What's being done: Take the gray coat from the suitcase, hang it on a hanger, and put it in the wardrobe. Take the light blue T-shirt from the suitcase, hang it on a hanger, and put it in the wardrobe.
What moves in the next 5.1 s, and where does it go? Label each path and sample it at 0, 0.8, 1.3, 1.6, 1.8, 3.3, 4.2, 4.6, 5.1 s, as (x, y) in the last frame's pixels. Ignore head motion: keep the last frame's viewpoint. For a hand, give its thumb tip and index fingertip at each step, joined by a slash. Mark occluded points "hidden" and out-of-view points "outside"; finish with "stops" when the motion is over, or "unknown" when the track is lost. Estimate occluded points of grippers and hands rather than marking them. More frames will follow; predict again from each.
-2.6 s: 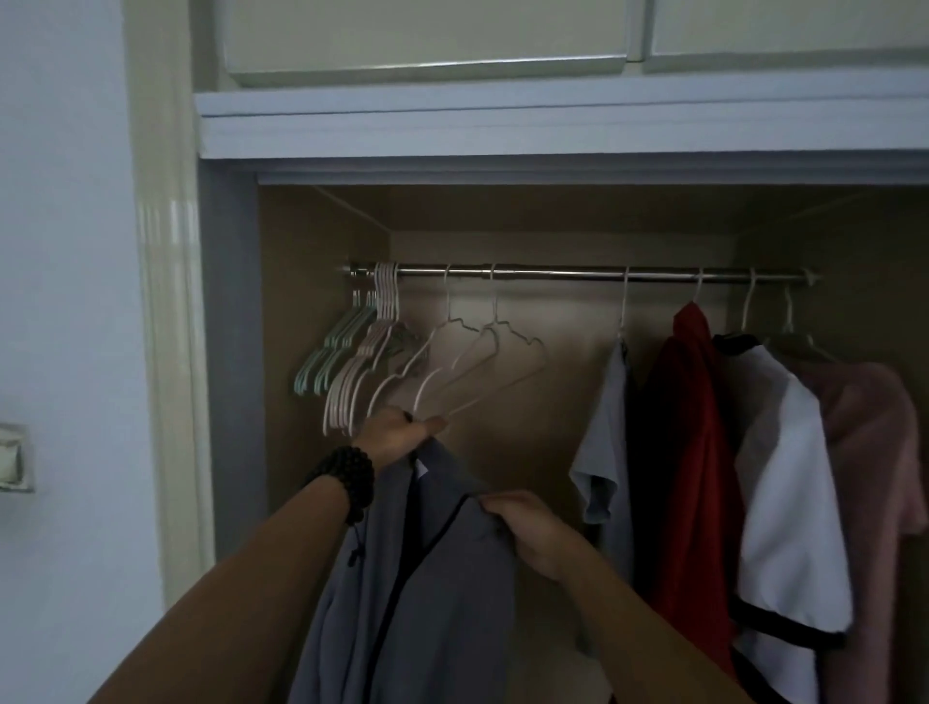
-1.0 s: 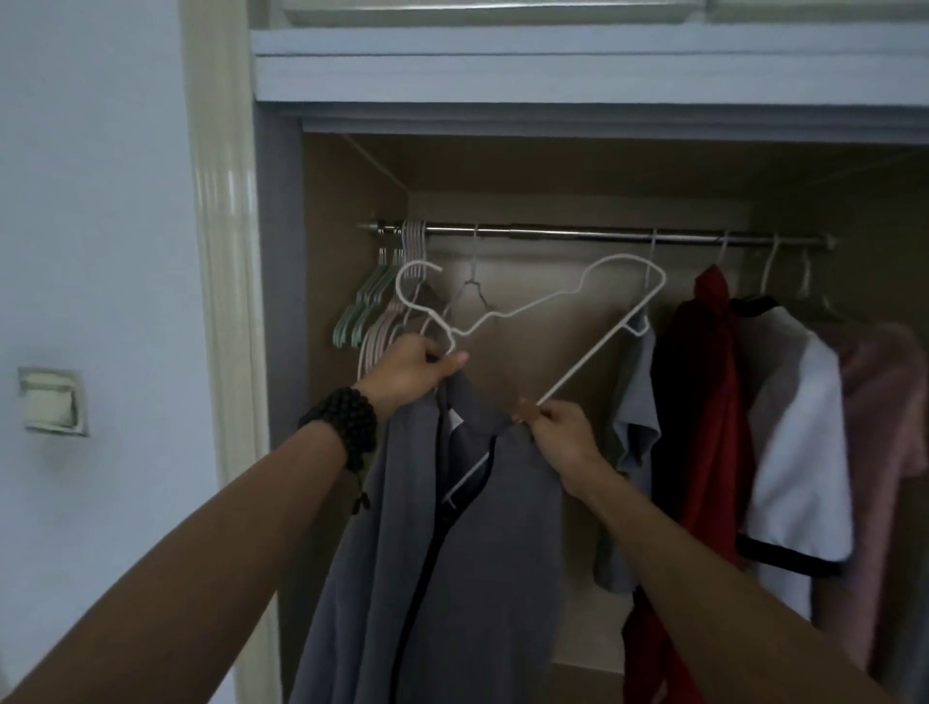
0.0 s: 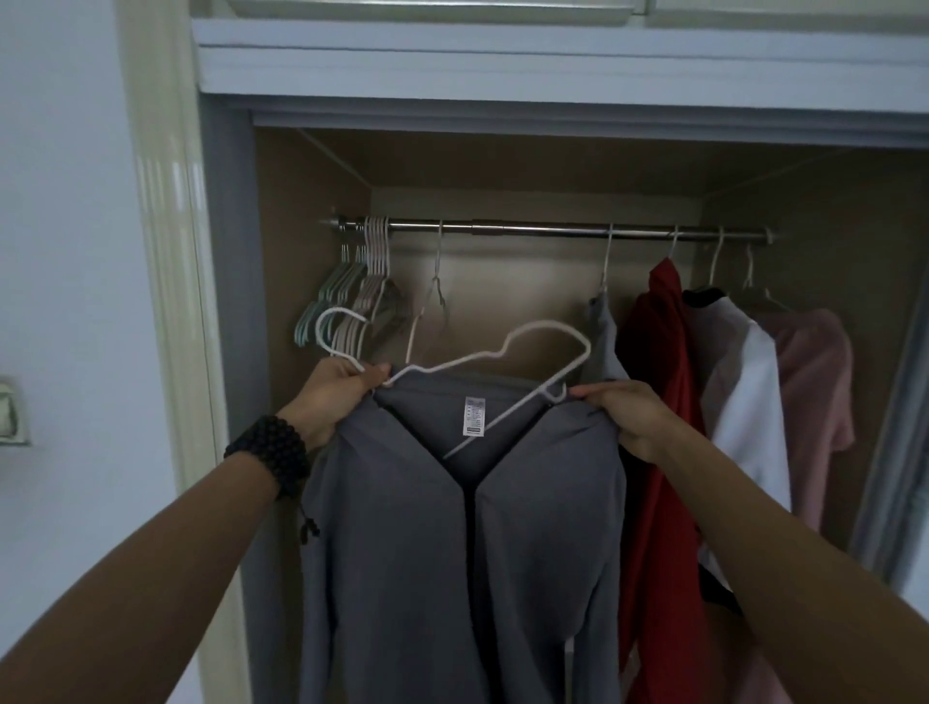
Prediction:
gray coat: (467, 544) (503, 544) (478, 561) (475, 568) (439, 567) (536, 441) (560, 421) stops
white clothes hanger: (424, 395) (470, 402) (488, 399) (498, 409) (493, 417) (560, 280) hidden hidden hidden
left hand: (388, 364)/(385, 397) (460, 364)/(434, 388) (399, 419)/(404, 372) (405, 414)/(386, 427) (421, 388)/(414, 385) (565, 318)/(553, 330) outside outside outside
right hand: (578, 402)/(568, 395) (574, 438)/(566, 410) (573, 432)/(575, 442) (570, 454)/(567, 462) (543, 499)/(541, 471) (635, 324)/(639, 331) outside outside outside

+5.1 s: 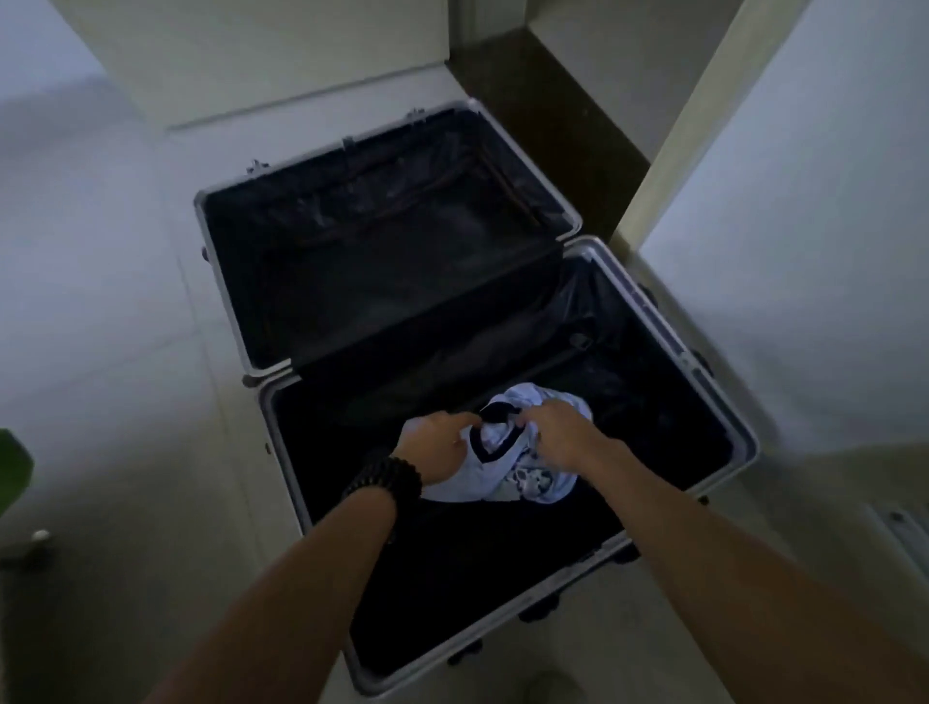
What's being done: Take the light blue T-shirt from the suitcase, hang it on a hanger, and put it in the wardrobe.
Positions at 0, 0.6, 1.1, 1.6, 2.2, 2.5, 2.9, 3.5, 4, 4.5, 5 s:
left hand: (464, 434)/(475, 421) (424, 419)/(434, 407) unknown
right hand: (531, 449)/(517, 429) (621, 428)/(615, 418) unknown

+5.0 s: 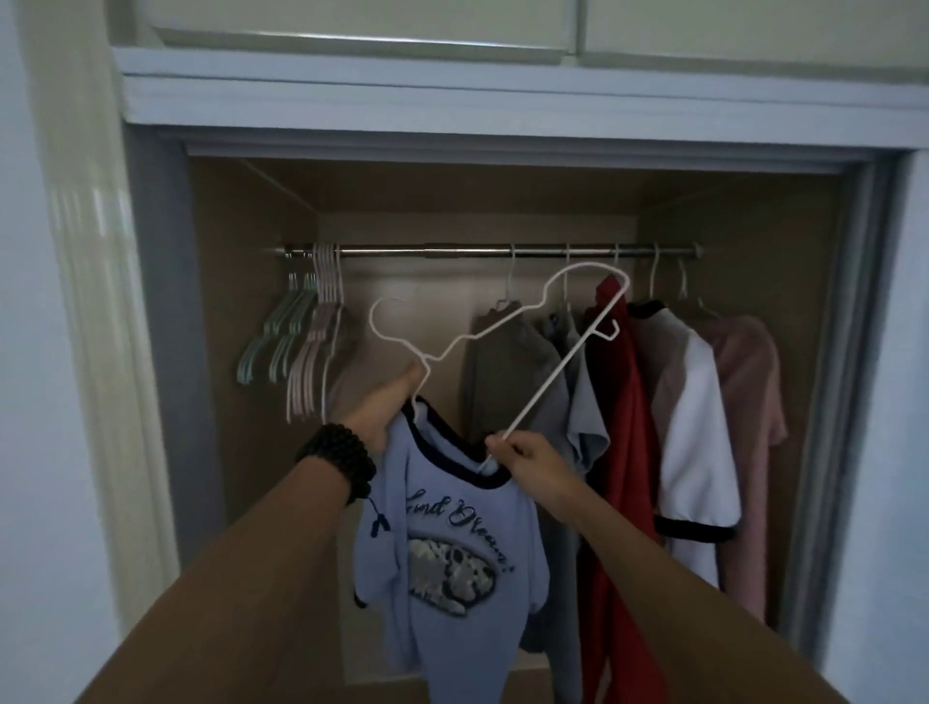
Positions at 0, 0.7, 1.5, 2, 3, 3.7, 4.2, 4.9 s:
light blue printed T-shirt: (453, 552) (461, 538) (405, 551) (395, 570) (420, 571) (337, 630) (407, 559) (469, 573)
white clothes hanger: (467, 380) (419, 409) (404, 448) (405, 440) (436, 437) (352, 478) (413, 423) (447, 484)
left hand: (423, 365)/(429, 380) (391, 386)/(391, 411) (420, 435)/(400, 467) (407, 446)/(410, 440) (405, 464)/(390, 485) (306, 469)/(310, 493) (307, 501)/(306, 501) (305, 513)/(302, 530)
right hand: (490, 439)/(493, 470) (564, 430)/(549, 427) (490, 399)/(463, 400) (504, 444)/(527, 460) (540, 458)/(555, 480) (438, 489)/(470, 506) (505, 431)/(541, 449) (552, 473)/(549, 469)

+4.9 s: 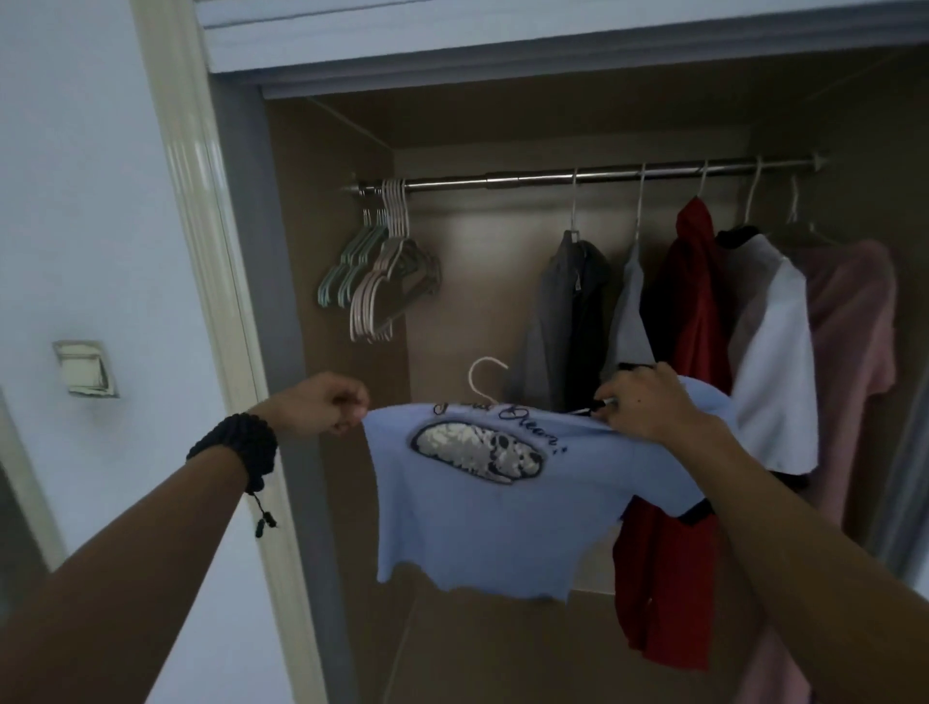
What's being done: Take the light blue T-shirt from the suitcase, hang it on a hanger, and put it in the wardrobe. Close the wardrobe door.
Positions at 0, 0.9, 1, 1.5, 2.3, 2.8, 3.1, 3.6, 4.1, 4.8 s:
light blue printed T-shirt: (501, 479) (485, 509) (481, 489) (454, 526) (311, 498) (439, 377) (487, 320) (512, 328) (494, 332) (494, 332)
white clothes hanger: (501, 409) (480, 412) (483, 396) (440, 405) (363, 380) (470, 253) (510, 215) (528, 238) stops
left hand: (364, 412)/(360, 425) (317, 405)/(302, 419) (293, 416)/(271, 431) (357, 446)/(345, 447) (302, 386)/(295, 416) (452, 259)/(462, 278) (501, 220)/(504, 235) (522, 280)/(516, 287) (564, 281)/(571, 271) outside
right hand: (592, 401)/(592, 398) (558, 397)/(561, 399) (566, 386)/(569, 384) (517, 389)/(539, 413) (451, 390)/(444, 382) (516, 275)/(559, 251) (527, 256)/(533, 267) (564, 277)/(571, 294) (637, 308)/(629, 303) outside

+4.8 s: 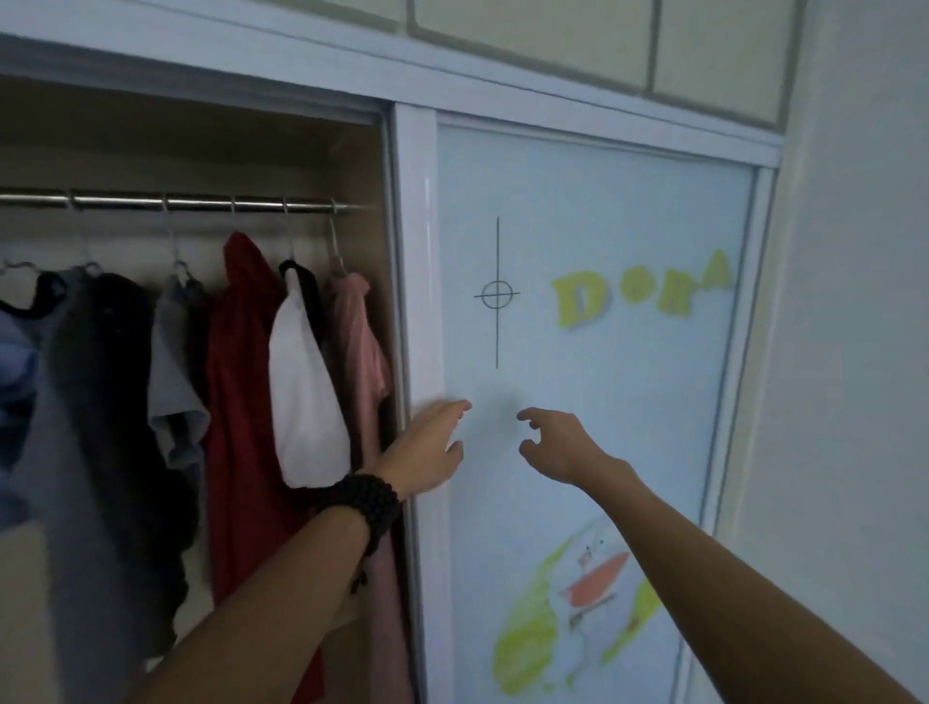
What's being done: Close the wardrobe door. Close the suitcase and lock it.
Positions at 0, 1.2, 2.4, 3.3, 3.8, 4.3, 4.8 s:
sliding wardrobe door with cartoon print: (573, 421) (426, 420) outside outside outside hidden hidden
left hand: (456, 442)/(465, 407) (190, 588)/(201, 491) outside unknown
right hand: (527, 441)/(520, 415) (383, 501)/(393, 423) outside outside unknown

